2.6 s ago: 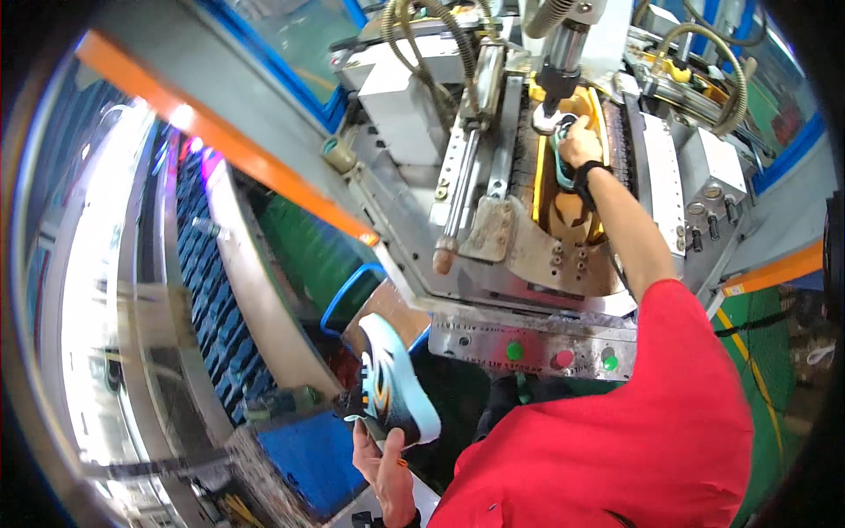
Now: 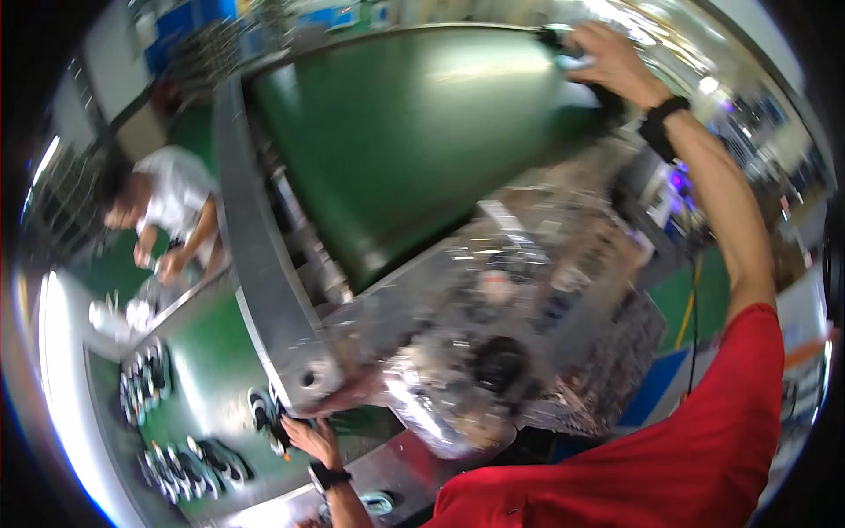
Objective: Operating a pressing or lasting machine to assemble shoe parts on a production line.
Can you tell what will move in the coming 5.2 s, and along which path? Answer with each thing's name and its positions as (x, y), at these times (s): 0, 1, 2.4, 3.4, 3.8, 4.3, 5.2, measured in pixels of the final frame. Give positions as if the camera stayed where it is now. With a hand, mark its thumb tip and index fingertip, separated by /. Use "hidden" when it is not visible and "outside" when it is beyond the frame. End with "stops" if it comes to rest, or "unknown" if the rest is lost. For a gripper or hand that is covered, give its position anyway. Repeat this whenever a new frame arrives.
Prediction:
black and turquoise sneaker: hidden outside (708, 474) (397, 446) (297, 404) (290, 397) hidden
black and turquoise sneaker: (576, 58) (700, 504) (694, 500) hidden hidden hidden hidden
black and turquoise sneaker: hidden hidden hidden hidden hidden (417, 22) (714, 445)
left hand: (308, 426)/(285, 424) (698, 506)/(707, 487) (678, 478)/(679, 460) (392, 444)/(383, 440) (313, 414)/(290, 411) (312, 419)/(289, 412) (683, 431)/(676, 448)
right hand: (564, 68)/(563, 39) (695, 516)/(698, 507) (696, 500)/(703, 507) (732, 358)/(740, 344) unknown

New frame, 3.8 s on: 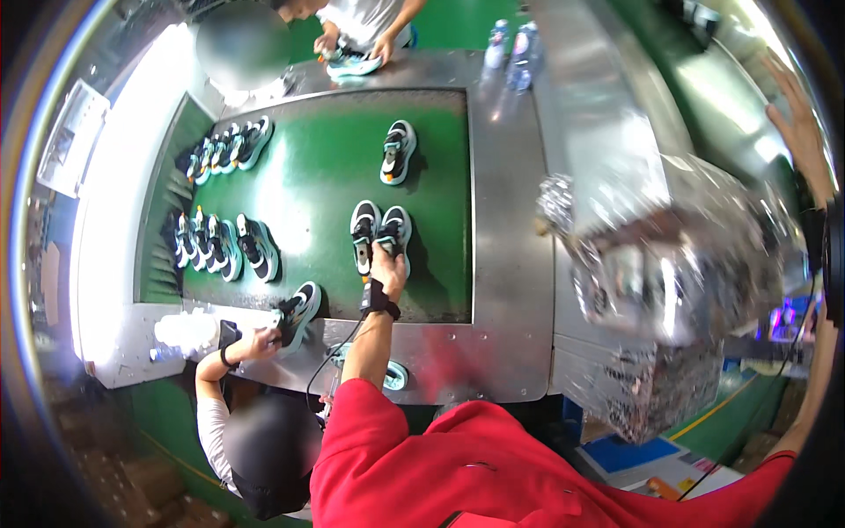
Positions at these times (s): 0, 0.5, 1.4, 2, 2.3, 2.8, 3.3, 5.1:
black and turquoise sneaker: (393, 240) (389, 230) hidden hidden hidden hidden hidden (363, 254)
black and turquoise sneaker: hidden (708, 22) (687, 521) outside outside outside outside hidden
black and turquoise sneaker: hidden hidden hidden outside outside outside outside (409, 144)
left hand: (397, 259)/(376, 243) (392, 262)/(375, 244) (691, 485)/(659, 503) outside outside outside outside/(627, 520) (420, 164)/(398, 148)

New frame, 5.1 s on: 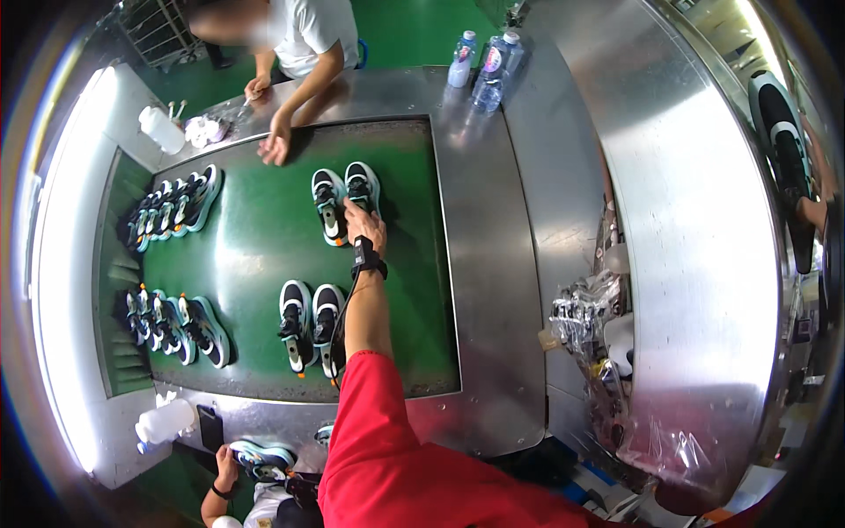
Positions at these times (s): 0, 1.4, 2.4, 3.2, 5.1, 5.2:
black and turquoise sneaker: hidden hidden outside outside (349, 312) (344, 318)
left hand: (377, 214)/(350, 198) outside outside outside/(589, 524) (367, 337)/(335, 324) (362, 344)/(333, 327)

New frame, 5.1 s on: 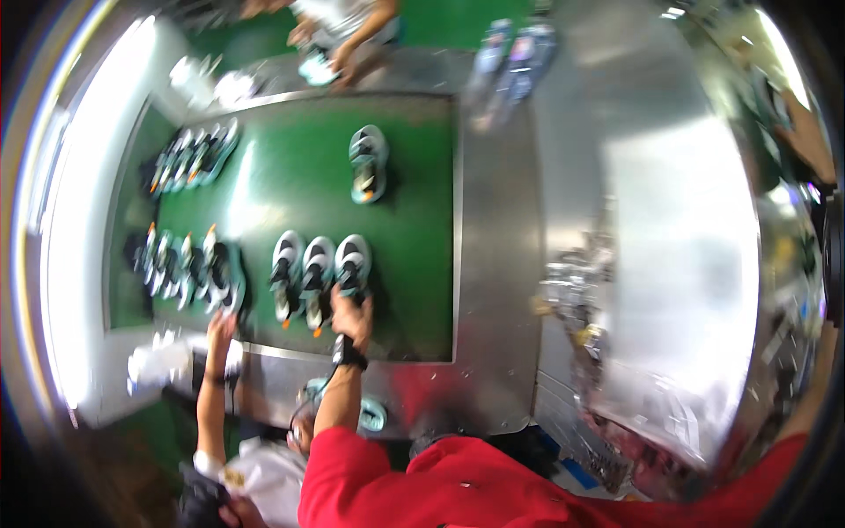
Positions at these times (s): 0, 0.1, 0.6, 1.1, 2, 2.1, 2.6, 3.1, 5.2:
black and turquoise sneaker: (772, 106) (769, 120) hidden outside outside outside outside outside hidden
black and turquoise sneaker: hidden hidden hidden hidden outside outside outside outside (380, 274)
left hand: (365, 300)/(335, 283) (359, 306)/(333, 286) (635, 488)/(659, 436) outside outside outside outside (540, 526)/(544, 513) (383, 292)/(366, 279)
right hand: (781, 119)/(770, 81) (787, 145)/(781, 115) unknown

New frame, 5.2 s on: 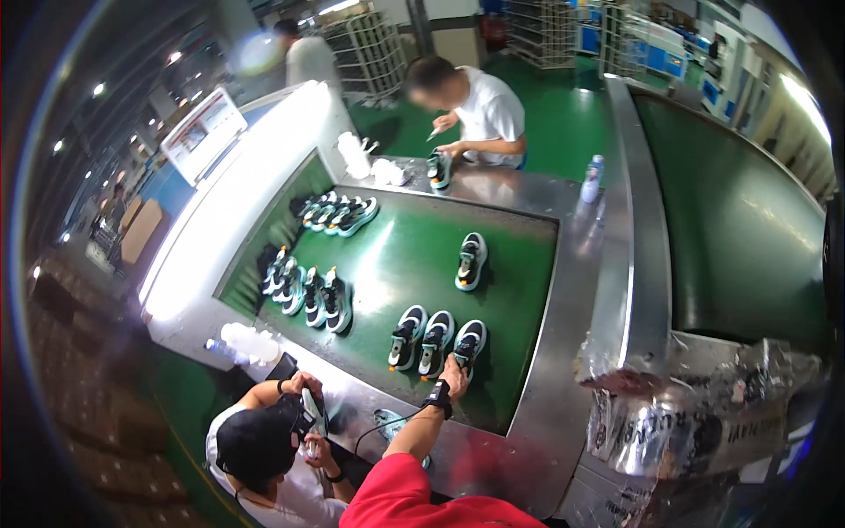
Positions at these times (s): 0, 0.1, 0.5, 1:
black and turquoise sneaker: (467, 350) (468, 349) (477, 386) hidden
left hand: (465, 371)/(454, 357) (458, 366)/(453, 356) (555, 455)/(557, 438) unknown

